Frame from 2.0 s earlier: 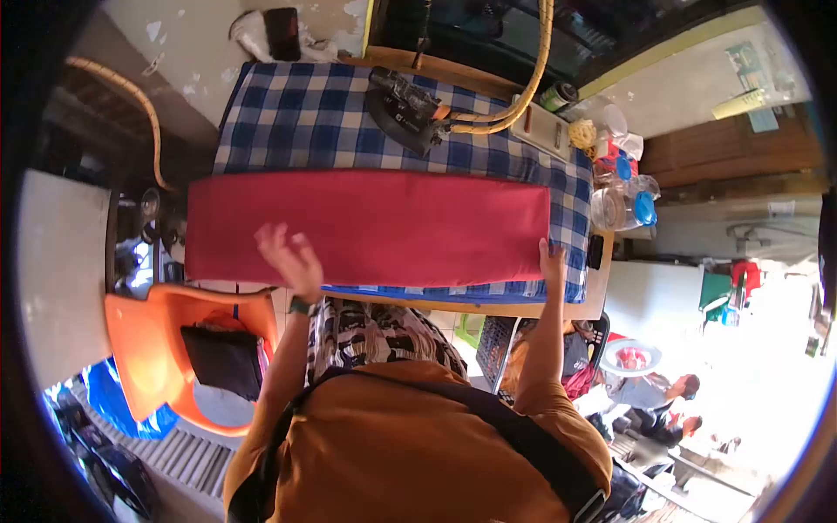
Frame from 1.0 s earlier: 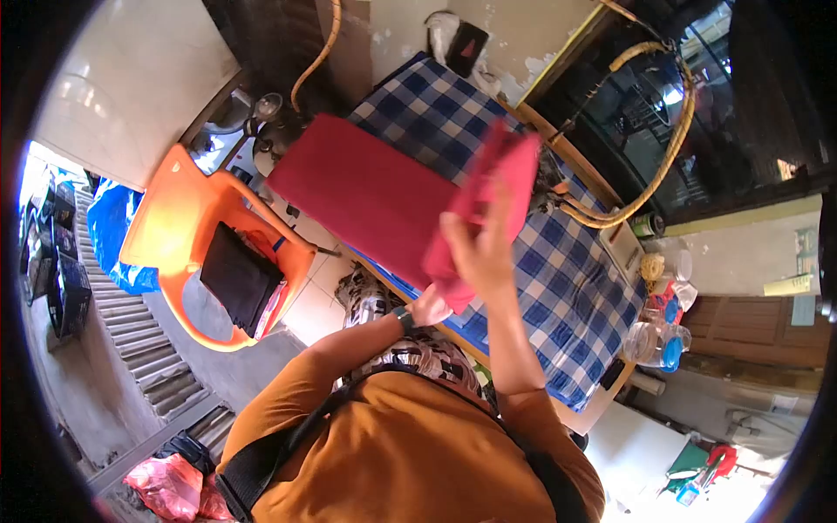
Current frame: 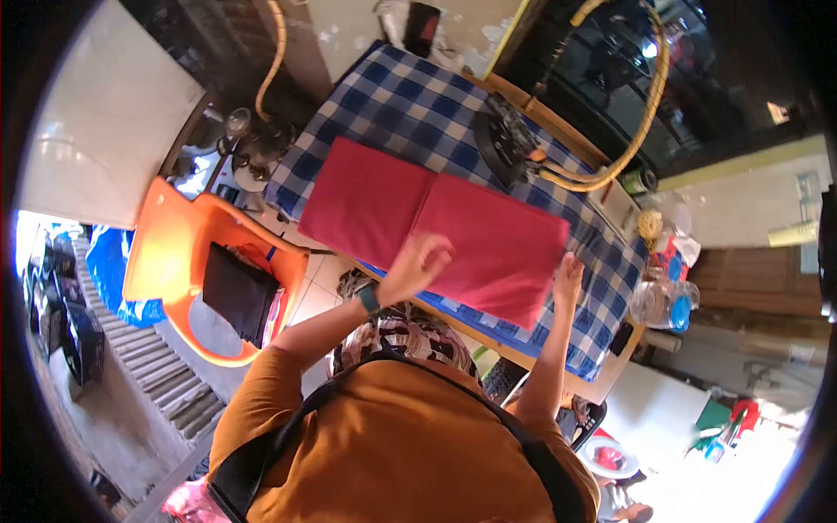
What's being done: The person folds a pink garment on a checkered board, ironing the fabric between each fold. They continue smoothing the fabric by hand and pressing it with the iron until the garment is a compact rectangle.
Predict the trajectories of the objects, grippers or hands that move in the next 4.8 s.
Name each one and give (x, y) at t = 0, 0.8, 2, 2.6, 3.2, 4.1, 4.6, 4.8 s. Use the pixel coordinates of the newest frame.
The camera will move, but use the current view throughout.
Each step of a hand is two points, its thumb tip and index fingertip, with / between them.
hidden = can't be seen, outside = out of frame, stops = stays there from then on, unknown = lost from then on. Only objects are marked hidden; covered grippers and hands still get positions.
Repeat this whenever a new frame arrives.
pink garment: (432, 229) (439, 235) (415, 222) (437, 232) (446, 238) (420, 222) (419, 216) (447, 222)
black steam iron with hose: (505, 140) (505, 140) (458, 224) (484, 277) (591, 263) stops
left hand: (447, 258)/(444, 241) (449, 172)/(435, 173) (403, 268)/(393, 271) (432, 207)/(416, 195) (438, 177)/(431, 170) (341, 187)/(319, 181) (343, 172)/(352, 154) (402, 204)/(410, 156)
right hand: (566, 251)/(571, 254) (530, 275)/(553, 259) (468, 214)/(471, 198) (495, 287)/(501, 253) (598, 257)/(613, 258) (412, 217)/(440, 195) (464, 228)/(491, 196) (511, 244)/(543, 209)

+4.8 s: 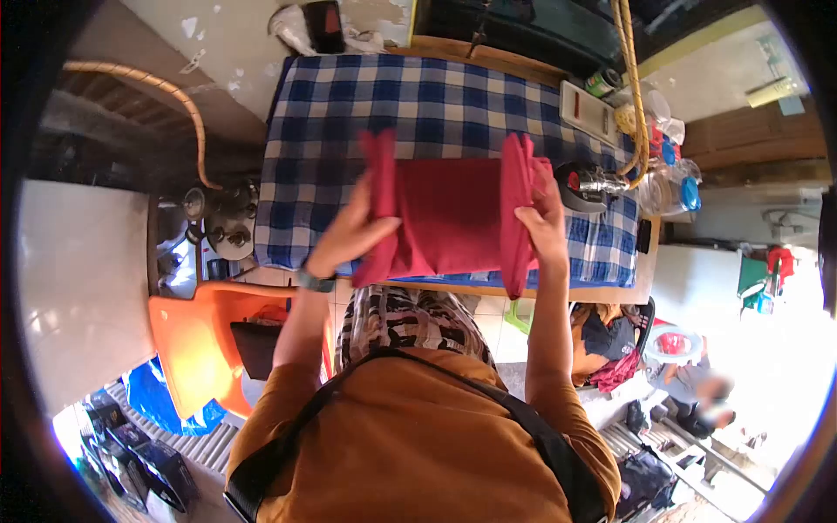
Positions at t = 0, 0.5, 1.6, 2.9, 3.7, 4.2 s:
pink garment: (447, 213) (495, 214) (493, 213) (482, 212) (482, 215) (480, 195)
left hand: (397, 220)/(380, 166) (443, 217)/(436, 188) (499, 211)/(475, 171) (406, 190)/(445, 191) (425, 186)/(408, 181) (353, 213)/(352, 194)
right hand: (518, 208)/(534, 160) (576, 203)/(581, 159) (565, 197)/(568, 153) (474, 211)/(489, 173) (542, 198)/(541, 198) (562, 208)/(564, 189)

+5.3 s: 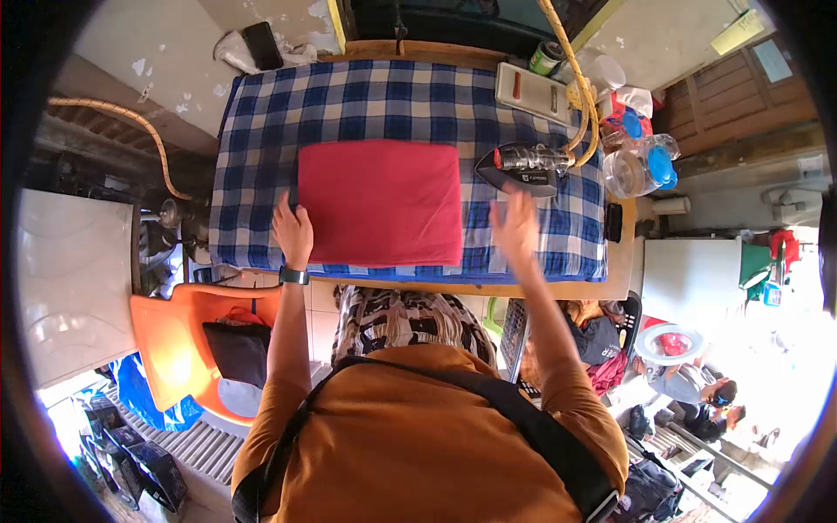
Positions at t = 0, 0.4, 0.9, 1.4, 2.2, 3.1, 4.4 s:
pink garment: (379, 204) (379, 204) (351, 210) (343, 202) (367, 186) (379, 172) (357, 174)
black steam iron with hose: (518, 169) (512, 162) (361, 187) (354, 192) (511, 171) (505, 175) (450, 143)
left hand: (305, 200)/(290, 192) (329, 200)/(309, 181) (300, 252)/(301, 254) (296, 246)/(296, 241) (313, 170)/(312, 160) (378, 244)/(384, 218) (332, 237)/(323, 241)
right hand: (493, 205)/(506, 183) (531, 160)/(519, 132) (362, 178)/(369, 162) (345, 186)/(359, 176) (517, 161)/(526, 169) (510, 162)/(527, 145) (438, 127)/(456, 131)

